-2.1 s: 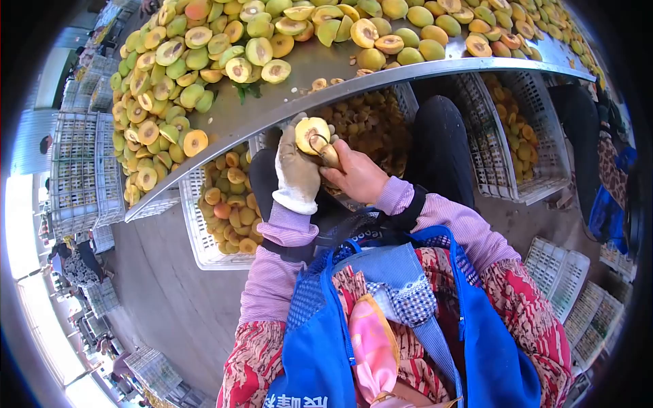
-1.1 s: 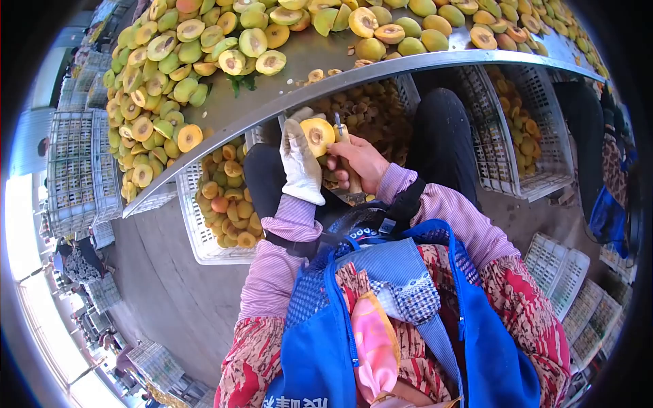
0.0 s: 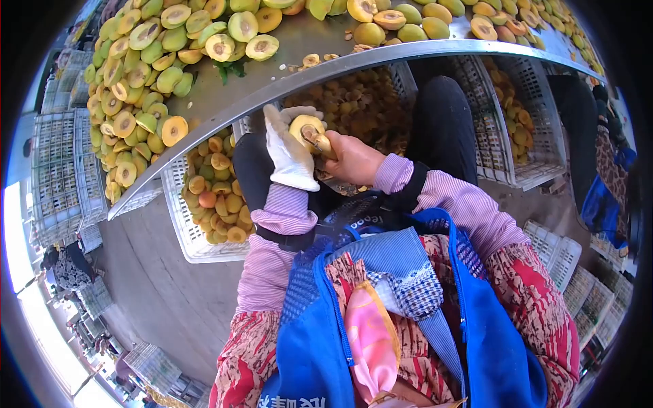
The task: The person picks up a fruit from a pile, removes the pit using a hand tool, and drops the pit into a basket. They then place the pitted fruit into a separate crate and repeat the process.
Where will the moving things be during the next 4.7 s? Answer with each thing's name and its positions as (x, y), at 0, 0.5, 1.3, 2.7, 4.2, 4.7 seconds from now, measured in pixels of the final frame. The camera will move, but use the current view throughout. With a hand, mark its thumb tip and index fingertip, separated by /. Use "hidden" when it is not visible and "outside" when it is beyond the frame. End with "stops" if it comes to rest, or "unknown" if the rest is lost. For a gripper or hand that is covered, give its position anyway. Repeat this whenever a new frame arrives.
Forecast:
wooden-handled pitting tool: (321, 143) (330, 150) (330, 148) (348, 165) (314, 136) (310, 136)
yellow peach half: (306, 132) (311, 139) (317, 133) (343, 141) hidden hidden
yellow-green peach half: (262, 47) (262, 47) (262, 47) (262, 47) (291, 127) (292, 124)
left hand: (258, 112)/(301, 111) (269, 109)/(316, 114) (300, 108)/(320, 111) (341, 128)/(344, 126) (257, 111)/(288, 105) (263, 111)/(289, 107)
right hand: (327, 163)/(326, 147) (328, 177)/(330, 166) (332, 174)/(333, 171) (356, 192)/(359, 185) (306, 154)/(320, 145) (303, 157)/(306, 154)

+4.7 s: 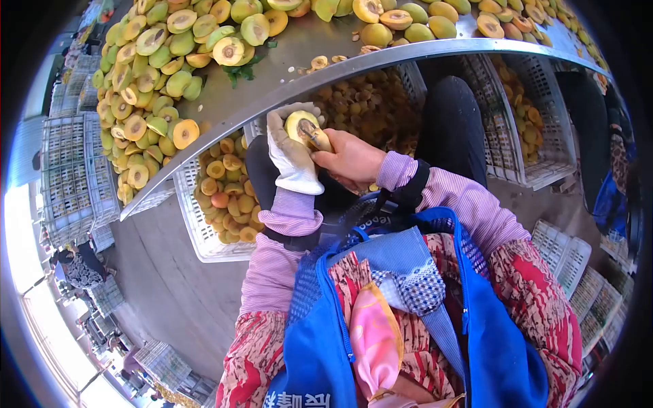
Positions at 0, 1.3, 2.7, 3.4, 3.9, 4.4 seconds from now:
wooden-handled pitting tool: (319, 139) (343, 164) (338, 157) (341, 128) (349, 133) (342, 123)
yellow-green peach half: (301, 128) (336, 151) (327, 136) (321, 132) hidden hidden
left hand: (273, 114)/(299, 110) (323, 120)/(346, 140) (296, 110)/(328, 119) (298, 112)/(321, 108) (187, 132)/(169, 130) (239, 50)/(222, 55)
right hand: (313, 159)/(316, 156) (343, 187)/(362, 183) (336, 181)/(343, 179) (329, 148)/(335, 139) (346, 152)/(354, 138) (334, 139)/(342, 138)

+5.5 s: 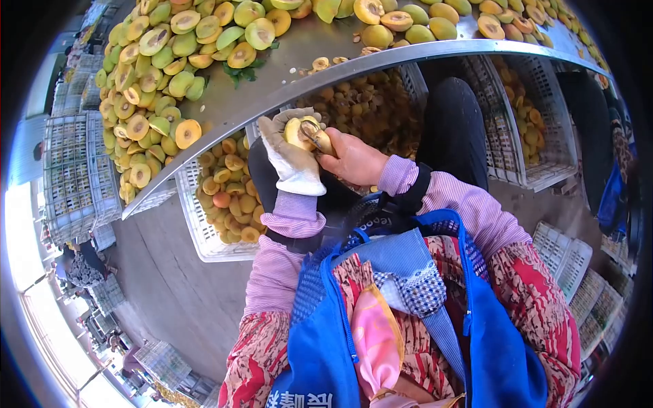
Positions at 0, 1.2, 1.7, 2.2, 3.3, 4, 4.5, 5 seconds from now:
wooden-handled pitting tool: (320, 140) (334, 151) (341, 161) (359, 169) (356, 136) (348, 148) (338, 143) (327, 143)
pale yellow peach half: (300, 133) (323, 141) (329, 144) (350, 155) (246, 159) hidden hidden hidden
green-skinned peach half: (259, 34) (259, 34) (259, 34) (259, 34) (259, 34) (267, 36) (304, 134) (310, 133)
left hand: (264, 120)/(298, 116) (298, 107)/(329, 124) (322, 113)/(336, 126) (344, 127)/(355, 141) (239, 132)/(251, 134) (267, 35)/(251, 23) (274, 121)/(293, 116) (268, 118)/(302, 112)
right hand: (319, 156)/(327, 143) (338, 170)/(341, 158) (341, 191)/(354, 186) (363, 193)/(371, 187) (356, 160)/(362, 158) (349, 168)/(353, 155) (332, 159)/(341, 152) (325, 162)/(336, 145)

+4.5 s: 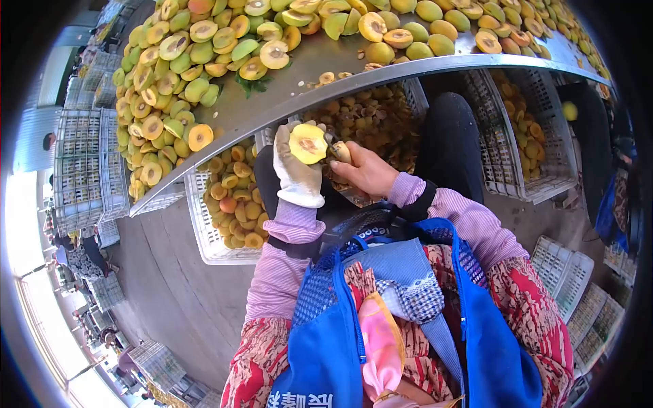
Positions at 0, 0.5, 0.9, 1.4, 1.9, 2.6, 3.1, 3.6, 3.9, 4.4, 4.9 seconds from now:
wooden-handled pitting tool: (340, 152) (330, 152) (337, 155) (341, 161) (336, 157) (336, 166) (336, 153) (349, 120) (360, 115) (355, 111) (340, 131)
green-skinned peach half: (308, 143) (314, 141) (323, 144) (329, 150) (330, 145) (329, 146) (327, 141) (319, 139) hidden hidden hidden
yellow peach half with pit: (273, 54) (273, 54) (273, 54) (273, 54) (273, 54) (273, 54) (273, 54) (273, 54) (273, 54) (290, 49) (321, 153)
left hand: (282, 129)/(299, 125) (277, 126)/(308, 122) (296, 111)/(326, 122) (297, 116)/(335, 128) (319, 124)/(328, 128) (314, 127)/(329, 127) (309, 125)/(322, 125) (299, 129)/(309, 125) (201, 150)/(189, 147) (292, 52)/(280, 41) (320, 118)/(319, 127)
right hand: (333, 166)/(342, 160) (327, 169)/(338, 155) (335, 173)/(341, 158) (348, 184)/(348, 173) (343, 175)/(345, 159) (332, 192)/(339, 188) (350, 169)/(348, 155) (361, 132)/(363, 124) (360, 131)/(367, 117) (359, 126)/(364, 114) (350, 141)/(350, 128)

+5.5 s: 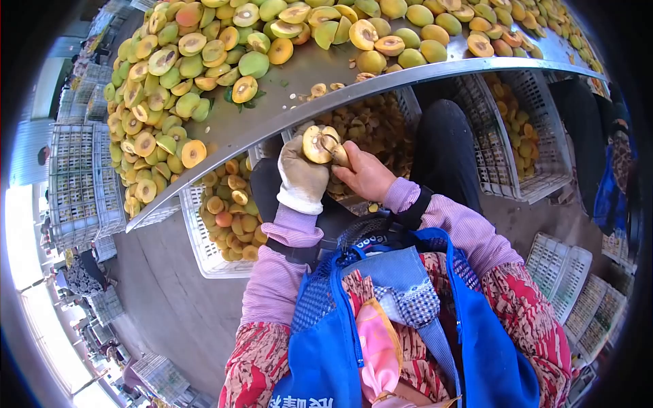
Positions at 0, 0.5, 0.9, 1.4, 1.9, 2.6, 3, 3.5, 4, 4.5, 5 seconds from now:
wooden-handled pitting tool: (338, 153) (329, 148) (328, 157) (337, 168) (346, 177) (358, 186) (362, 176) (357, 135) (344, 143) (341, 134) (323, 162)
yellow peach half with pit: (318, 144) (314, 142) (313, 147) (327, 154) (338, 162) (344, 186) (358, 160) hidden hidden hidden hidden
orange-yellow peach half: (244, 89) (244, 89) (244, 89) (244, 89) (244, 89) (244, 89) (244, 89) (244, 89) (255, 80) (312, 143) (304, 155)
left hand: (318, 140)/(318, 127) (291, 129)/(308, 120) (287, 132)/(313, 133) (315, 131)/(324, 134) (336, 152)/(339, 148) (352, 167)/(356, 163) (334, 144)/(352, 146) (208, 161)/(200, 159) (261, 86)/(249, 80) (281, 134)/(307, 124) (273, 144)/(303, 136)
right hand: (334, 170)/(345, 158) (326, 165)/(336, 153) (335, 177)/(337, 160) (338, 186)/(331, 173) (349, 201)/(349, 192) (364, 207)/(359, 202) (371, 202)/(374, 195) (353, 155)/(357, 149) (344, 162)/(348, 152) (324, 149)/(323, 148) (326, 181)/(333, 164)

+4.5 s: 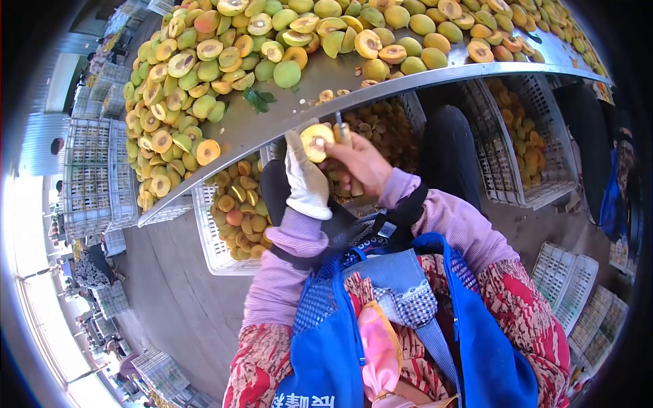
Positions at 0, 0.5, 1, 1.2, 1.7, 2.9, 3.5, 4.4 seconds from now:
wooden-handled pitting tool: (344, 136) (328, 162) (331, 169) (338, 169) (340, 173) (331, 178) (344, 183) (349, 193)
orange-yellow peach half: (316, 142) (311, 155) (314, 158) (322, 159) (327, 163) (320, 163) (331, 167) (334, 172)
left hand: (289, 133)/(313, 125) (282, 144)/(310, 138) (277, 145)/(315, 142) (286, 135)/(323, 140) (305, 138)/(326, 147) (291, 139)/(320, 150) (315, 144)/(329, 152) (342, 163)/(349, 158)
right hand: (327, 148)/(327, 148) (330, 180)/(337, 164) (337, 186)/(334, 175) (339, 185)/(335, 175) (342, 192)/(342, 183) (329, 204)/(338, 200) (342, 202)/(348, 199) (348, 217)/(362, 212)

